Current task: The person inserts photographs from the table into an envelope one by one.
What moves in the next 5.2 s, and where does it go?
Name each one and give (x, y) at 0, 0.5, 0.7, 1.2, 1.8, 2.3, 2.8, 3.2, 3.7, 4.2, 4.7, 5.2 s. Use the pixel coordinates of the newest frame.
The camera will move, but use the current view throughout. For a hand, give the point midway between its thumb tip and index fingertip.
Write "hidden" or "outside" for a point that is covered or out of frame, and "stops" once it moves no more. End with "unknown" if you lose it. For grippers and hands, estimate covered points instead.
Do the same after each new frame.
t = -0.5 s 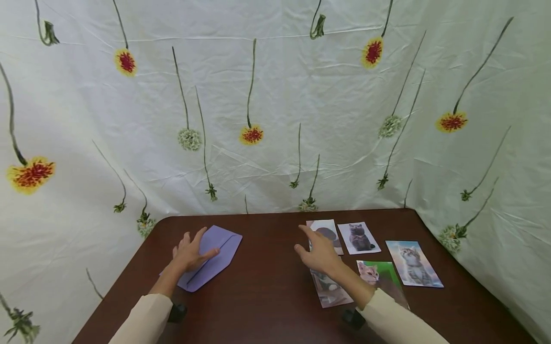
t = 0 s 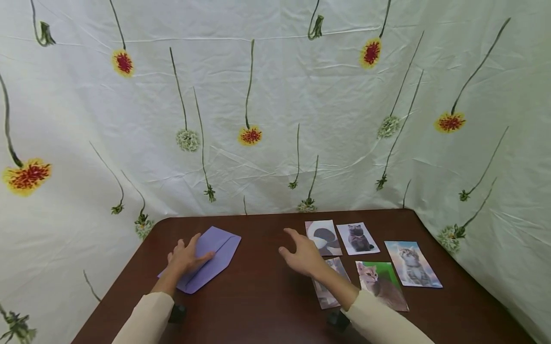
purple envelope: (204, 258) (204, 258) (204, 258) (204, 258) (204, 259) (213, 259) (227, 261) (237, 261) (255, 264) (261, 265) stops
left hand: (196, 242) (196, 245) (198, 245) (197, 245) (196, 247) (202, 248) (217, 250) (227, 250) (245, 252) (250, 253) stops
right hand: (272, 238) (257, 242) (256, 244) (260, 245) (269, 245) (287, 240) (304, 238) (318, 237) (333, 238) (349, 236) (377, 230) (399, 231)

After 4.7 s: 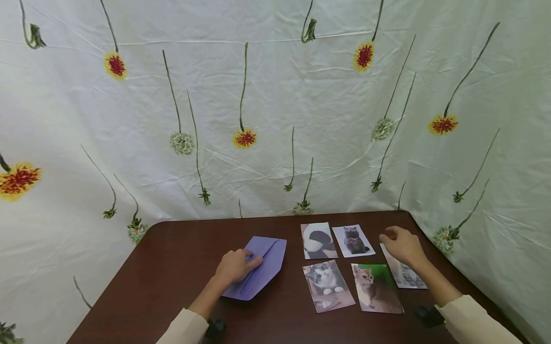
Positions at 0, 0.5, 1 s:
right hand: (372, 232) (394, 233) (405, 234)

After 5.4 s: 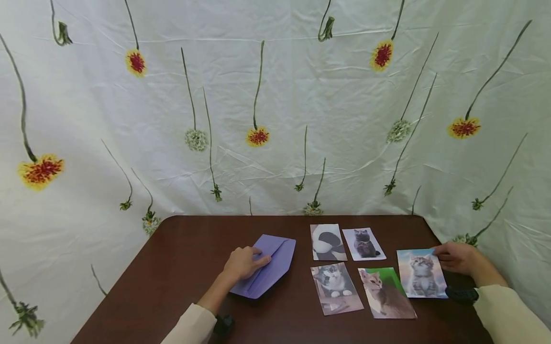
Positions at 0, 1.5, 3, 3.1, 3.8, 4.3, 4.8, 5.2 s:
kitten photo with blue background: hidden (386, 246) (305, 255) (301, 255) (285, 259) (280, 257) (278, 260) (276, 262)

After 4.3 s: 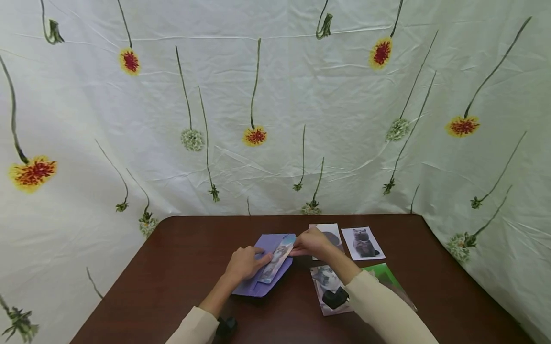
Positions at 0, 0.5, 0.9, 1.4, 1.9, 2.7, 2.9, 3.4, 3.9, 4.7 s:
right hand: (281, 244) (276, 246) (273, 248) (269, 249) (273, 247) (307, 233) (317, 231) (346, 238) (366, 251) (374, 259)

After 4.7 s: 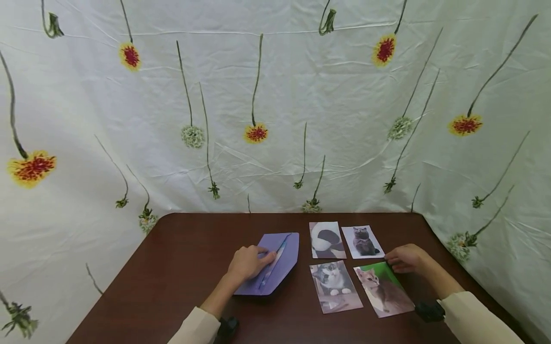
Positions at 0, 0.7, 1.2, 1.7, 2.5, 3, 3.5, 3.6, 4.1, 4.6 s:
cat photo with green background: (384, 289) (384, 288) (383, 287) (384, 288) (376, 278) (373, 267) (367, 256) (362, 254) (334, 247) (310, 245)
right hand: (374, 257) (373, 263) (375, 262) (376, 259) (372, 256) (368, 244) (364, 237) (360, 235) (338, 233) (315, 234)

